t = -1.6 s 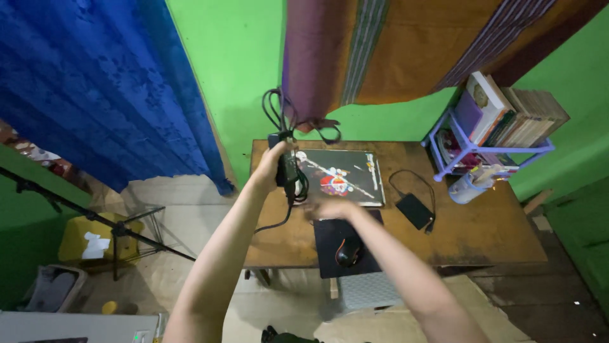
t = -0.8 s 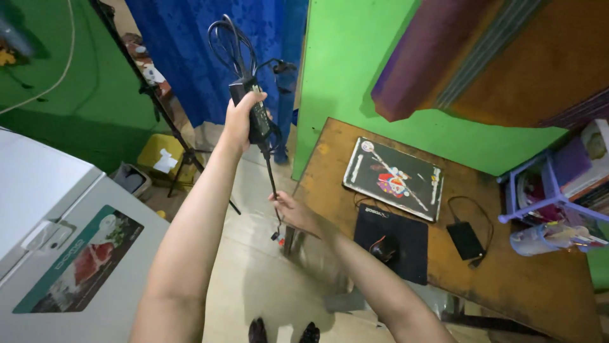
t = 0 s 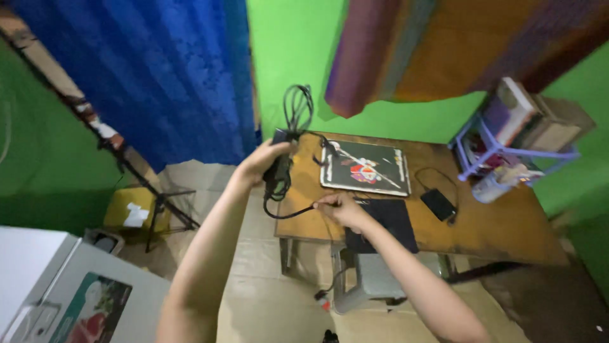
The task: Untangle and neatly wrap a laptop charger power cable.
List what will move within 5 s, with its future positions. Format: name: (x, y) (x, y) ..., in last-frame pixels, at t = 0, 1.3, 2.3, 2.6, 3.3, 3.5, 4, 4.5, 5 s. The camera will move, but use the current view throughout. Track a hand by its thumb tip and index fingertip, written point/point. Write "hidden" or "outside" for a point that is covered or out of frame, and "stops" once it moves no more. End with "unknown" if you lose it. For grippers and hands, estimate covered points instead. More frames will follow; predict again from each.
black laptop charger with cable: (279, 160) (353, 163) (366, 186) (369, 189) (368, 181) (371, 182) (382, 195) (388, 200) (388, 198)
left hand: (295, 147)/(295, 147) (364, 147)/(374, 157) (379, 174)/(385, 182) (381, 178)/(385, 187) (375, 174)/(388, 176) (379, 176)/(390, 176) (389, 195)/(392, 186) (397, 202)/(409, 196) (396, 199)/(406, 198)
right hand: (317, 205)/(316, 211) (397, 175)/(399, 178) (387, 182)/(398, 177) (394, 179)/(411, 173) (437, 164)/(427, 188) (439, 167)/(432, 183) (427, 150)/(422, 160) (435, 144)/(434, 144) (426, 141)/(435, 124)

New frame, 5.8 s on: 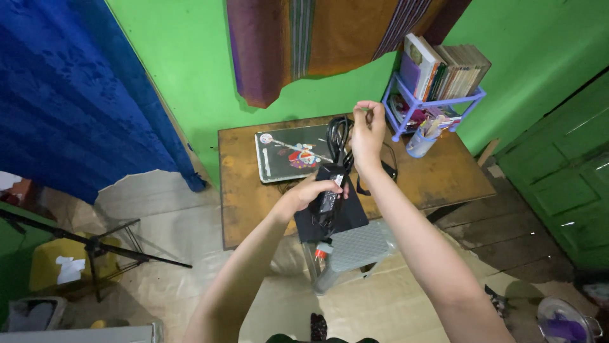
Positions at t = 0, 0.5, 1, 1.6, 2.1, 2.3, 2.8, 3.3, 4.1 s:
black laptop charger with cable: (328, 191) (328, 172) (350, 152) (335, 162) (323, 170) (319, 169) (319, 172) (307, 170) (308, 177)
left hand: (339, 189)/(345, 190) (331, 156)/(339, 158) (351, 135)/(362, 128) (341, 142)/(349, 143) (323, 146)/(327, 157) (317, 145)/(322, 157) (309, 149)/(329, 154) (305, 154)/(315, 155) (307, 161)/(332, 159)
right hand: (357, 106)/(359, 106) (360, 122)/(358, 127) (366, 198)/(363, 220) (380, 196)/(380, 184) (396, 159)/(389, 146) (380, 158)/(375, 141) (335, 180)/(328, 167) (330, 180)/(315, 163) (334, 160)/(330, 160)

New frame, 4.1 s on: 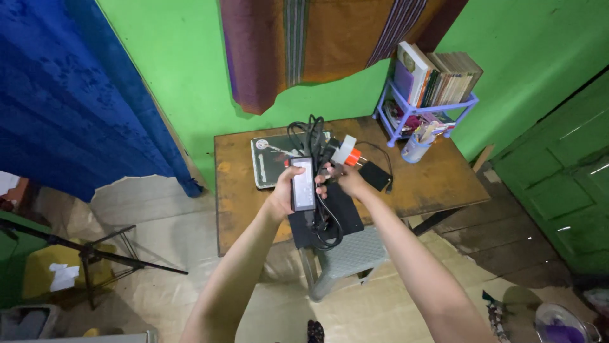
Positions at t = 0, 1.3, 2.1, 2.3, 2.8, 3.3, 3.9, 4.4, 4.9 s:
left hand: (301, 170)/(326, 167) (304, 170)/(325, 168) (300, 169)/(315, 172) (296, 169)/(309, 172) (288, 167)/(304, 162) (296, 172)/(313, 169) (304, 175)/(312, 186) (304, 176)/(313, 185) (299, 175)/(311, 183)
right hand: (329, 167)/(325, 167) (337, 169)/(336, 162) (327, 168)/(337, 170) (325, 166)/(324, 167) (323, 192)/(322, 189) (322, 163)/(318, 165) (321, 169)/(319, 172) (321, 174)/(324, 176) (315, 181)/(314, 183)

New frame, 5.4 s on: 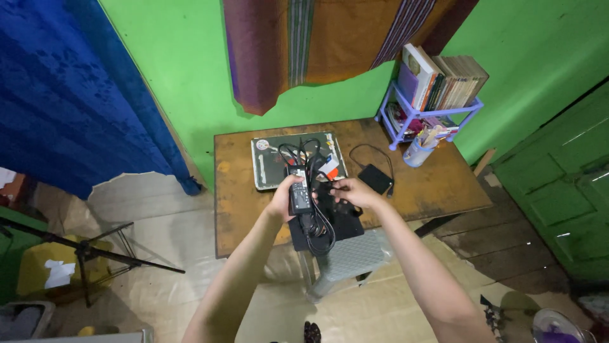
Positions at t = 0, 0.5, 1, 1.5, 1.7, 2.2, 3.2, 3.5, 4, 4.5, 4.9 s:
black laptop charger with cable: (300, 191) (302, 192) (297, 189) (309, 214) (324, 211) (321, 204) (306, 190) (302, 193) (302, 195) (310, 198) (310, 197)
left hand: (300, 178)/(313, 184) (302, 180)/(327, 176) (302, 176)/(318, 178) (325, 217)/(321, 222) (331, 233)/(334, 207) (320, 228)/(331, 200) (319, 195)/(306, 188) (315, 191)/(307, 194) (321, 178)/(317, 181) (312, 163)/(321, 178) (307, 161)/(323, 182)
right hand: (332, 194)/(330, 194) (338, 175)/(336, 168) (342, 194)/(338, 187) (364, 170)/(361, 173) (341, 149)/(333, 173) (329, 180)/(324, 197) (322, 178)/(319, 176) (325, 172)/(322, 182) (330, 172)/(323, 169) (322, 181)/(321, 182) (325, 183)/(324, 182)

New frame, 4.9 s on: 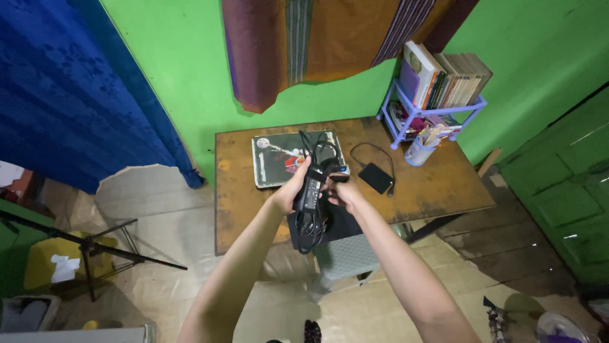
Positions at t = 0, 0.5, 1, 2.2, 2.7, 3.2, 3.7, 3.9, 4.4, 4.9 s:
black laptop charger with cable: (311, 193) (311, 197) (305, 194) (324, 206) (325, 211) (314, 206) (310, 202) stops
left hand: (307, 157)/(324, 179) (317, 164)/(323, 170) (331, 205)/(311, 196) (322, 232)/(346, 208) (323, 230)/(339, 223) (308, 234)/(333, 213) (309, 219)/(314, 186) (310, 221)/(305, 189) (315, 222)/(299, 200) (313, 219)/(303, 195)
right hand: (326, 180)/(326, 179) (326, 187)/(321, 194) (341, 153)/(340, 150) (339, 208)/(334, 212) (334, 218)/(330, 216) (327, 203)/(316, 188) (322, 190)/(337, 158) (319, 189)/(322, 174) (312, 192)/(314, 188) (318, 193)/(315, 190)

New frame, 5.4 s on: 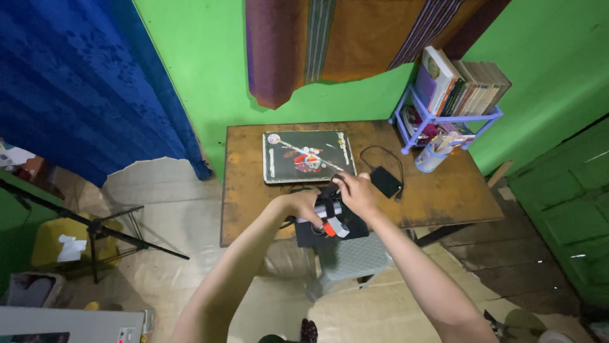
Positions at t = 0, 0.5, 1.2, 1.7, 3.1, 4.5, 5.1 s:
black laptop charger with cable: (320, 204) (315, 199) (306, 210) (306, 206) (316, 200) (268, 162) (236, 154)
left hand: (318, 227)/(323, 203) (318, 212)/(312, 204) (312, 212)/(310, 206) (312, 208)/(311, 199) (323, 195)/(327, 202) (276, 189)/(251, 157) (248, 170)/(220, 152)
right hand: (336, 182)/(337, 177) (325, 190)/(322, 187) (325, 204)/(315, 193) (318, 200)/(314, 188) (372, 162)/(336, 158) (302, 124)/(287, 134) (262, 119)/(257, 130)

